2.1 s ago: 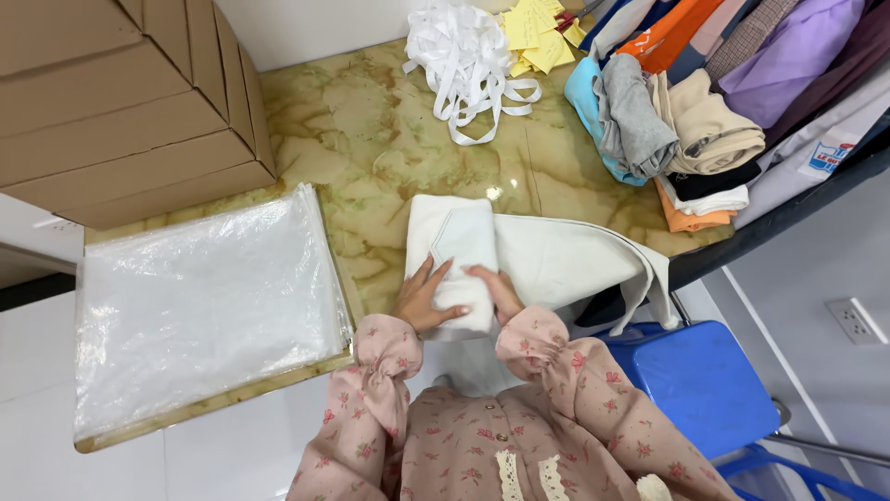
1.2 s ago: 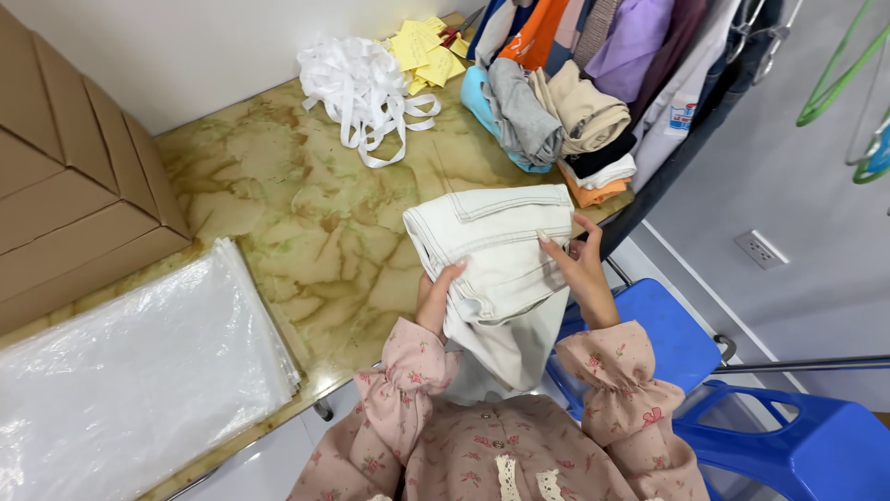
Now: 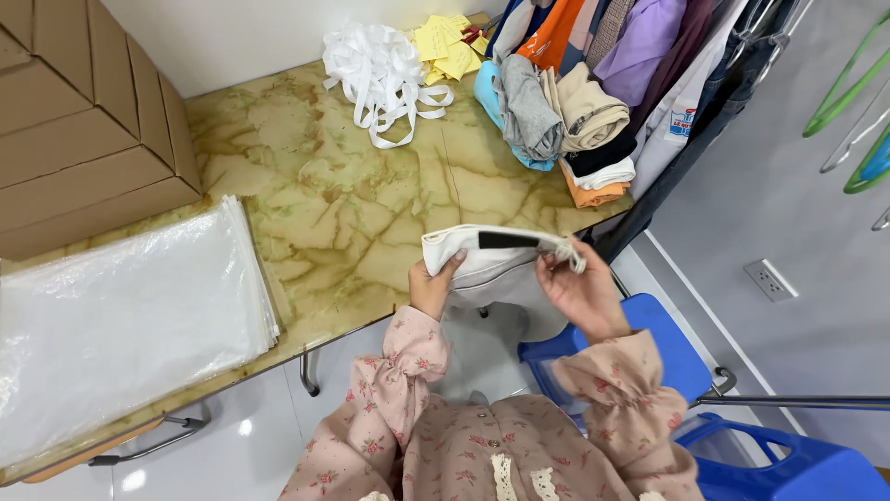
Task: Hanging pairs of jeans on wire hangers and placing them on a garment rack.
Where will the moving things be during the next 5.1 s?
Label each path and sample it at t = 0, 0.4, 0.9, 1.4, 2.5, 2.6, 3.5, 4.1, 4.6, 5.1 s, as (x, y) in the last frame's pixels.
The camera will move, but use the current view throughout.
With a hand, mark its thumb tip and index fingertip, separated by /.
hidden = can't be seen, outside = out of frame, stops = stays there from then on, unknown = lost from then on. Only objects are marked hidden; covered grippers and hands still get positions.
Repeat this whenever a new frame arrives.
light grey jeans: (494, 278) (521, 274) (501, 285) (488, 276) (492, 278) (494, 281) (483, 289) (480, 300) (517, 292) (533, 245)
left hand: (466, 252)/(460, 261) (498, 247)/(490, 244) (462, 228)/(422, 201) (546, 261)/(526, 244) (345, 223)/(342, 220) (346, 220)/(343, 214) (335, 242)/(325, 242) (325, 263)/(318, 259) (370, 233)/(379, 223) (408, 164)/(418, 153)
right hand: (569, 239)/(557, 248) (570, 253)/(584, 232) (556, 233)/(553, 236) (541, 254)/(557, 250) (654, 238)/(645, 233) (664, 238)/(654, 232) (650, 212)/(676, 204) (635, 213)/(639, 213) (696, 221)/(705, 225) (766, 161)/(779, 154)

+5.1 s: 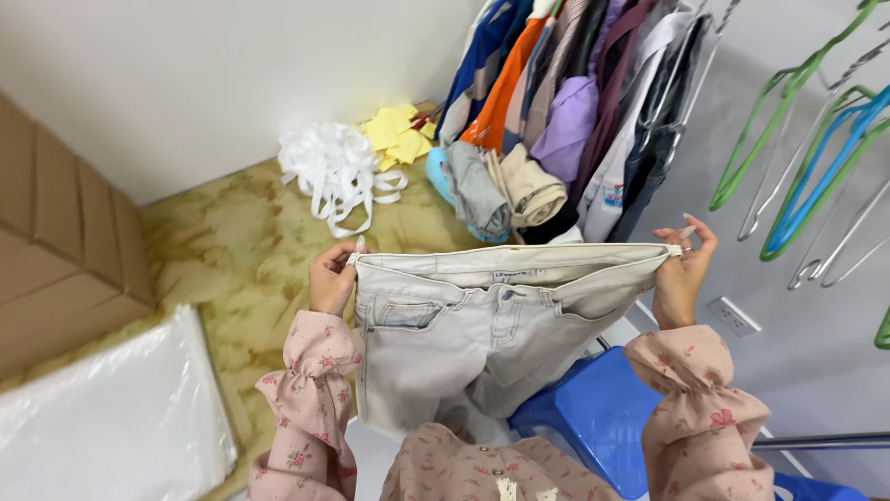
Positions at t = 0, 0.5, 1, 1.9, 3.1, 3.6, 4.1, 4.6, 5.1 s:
light grey jeans: (487, 327) (506, 291) (533, 277) (527, 291) (470, 455) outside outside (419, 456) (418, 432)
silver wire hanger: (782, 160) (782, 160) (782, 160) (804, 157) (714, 296) (640, 341) (409, 365) (399, 347) (426, 342)
left hand: (358, 258)/(366, 248) (400, 219)/(411, 207) (436, 200)/(448, 188) (415, 225)/(425, 213) (362, 330)/(368, 329) (307, 362)/(293, 334) (266, 363)/(194, 338) (264, 328)/(244, 332) (249, 332)/(255, 365)
right hand: (682, 228)/(693, 220) (707, 236)/(737, 248) (745, 241)/(752, 235) (747, 242)/(717, 228) (728, 463)/(678, 467) outside (600, 474)/outside (570, 420)/(571, 455) (552, 383)/(558, 393)

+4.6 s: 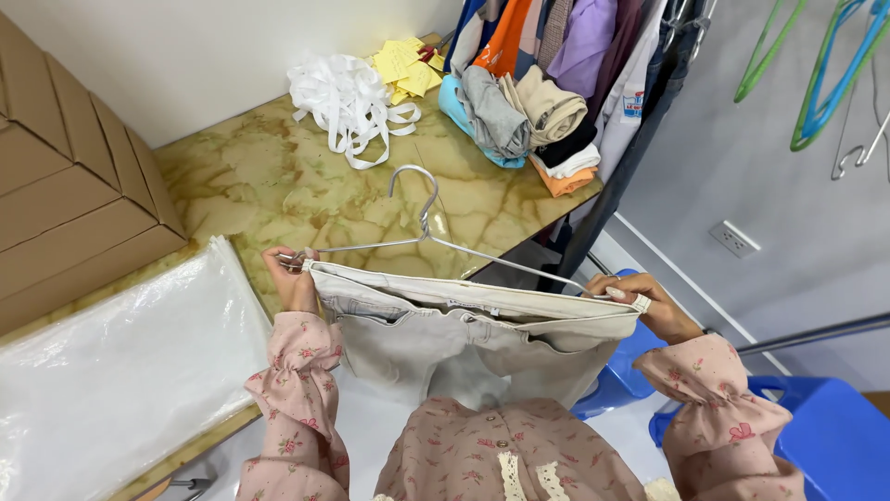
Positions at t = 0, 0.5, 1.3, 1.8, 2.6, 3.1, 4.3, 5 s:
light grey jeans: (470, 338) (466, 321) (455, 312) (466, 306) (495, 312) (494, 317) (507, 318) (539, 364)
silver wire hanger: (434, 262) (463, 257) (457, 241) (481, 228) (527, 235) (532, 234) (529, 247) (590, 275)
left hand: (309, 245)/(290, 250) (296, 249)/(304, 278) (293, 249)/(308, 254) (312, 252)/(311, 268) (371, 273)/(360, 278) (355, 257)/(365, 272) (372, 217)/(368, 206) (531, 202)/(529, 206)
right hand: (611, 286)/(612, 316) (591, 263)/(595, 273) (594, 238)/(577, 244) (605, 232)/(599, 234) (640, 209)/(645, 233) (641, 211)/(646, 238) (639, 267)/(657, 292) (678, 364)/(673, 373)

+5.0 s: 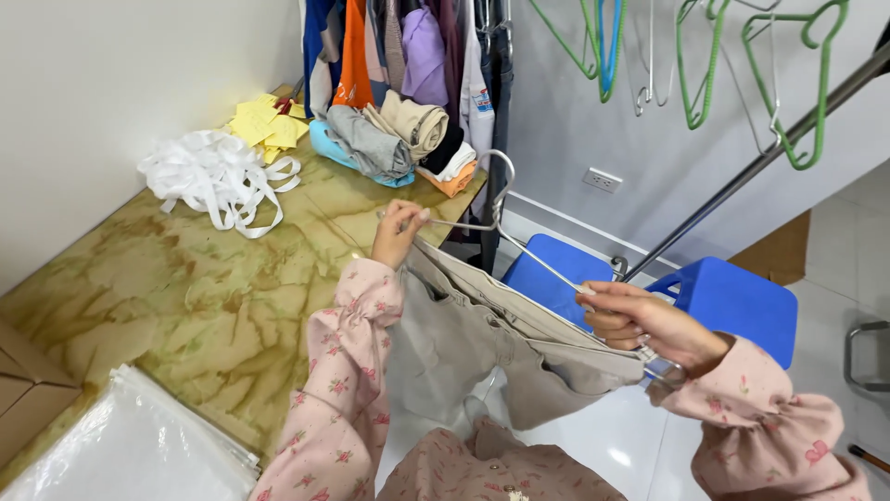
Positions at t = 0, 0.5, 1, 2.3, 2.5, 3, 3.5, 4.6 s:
light grey jeans: (487, 348) (518, 288) (495, 258) (523, 102) (520, 98) (518, 85) (521, 82) (539, 83)
silver wire hanger: (498, 255) (542, 165) (521, 139) outside outside outside outside outside
green plastic hanger: (567, 31) (567, 31) (567, 31) (567, 31) (567, 31) outside outside outside
left hand: (427, 211)/(427, 215) (452, 194)/(456, 193) (542, 192)/(540, 179) (527, 18)/(539, 7) (535, 25)/(543, 19) (535, 22)/(544, 13) (539, 12)/(546, 6) (562, 7)/(562, 1)
right hand: (586, 298)/(585, 307) (561, 226)/(564, 237) (504, 224)/(511, 195) (577, 47)/(595, 33) (566, 43)/(583, 29) (577, 71)/(578, 45) (565, 69)/(571, 43) (578, 67)/(583, 41)

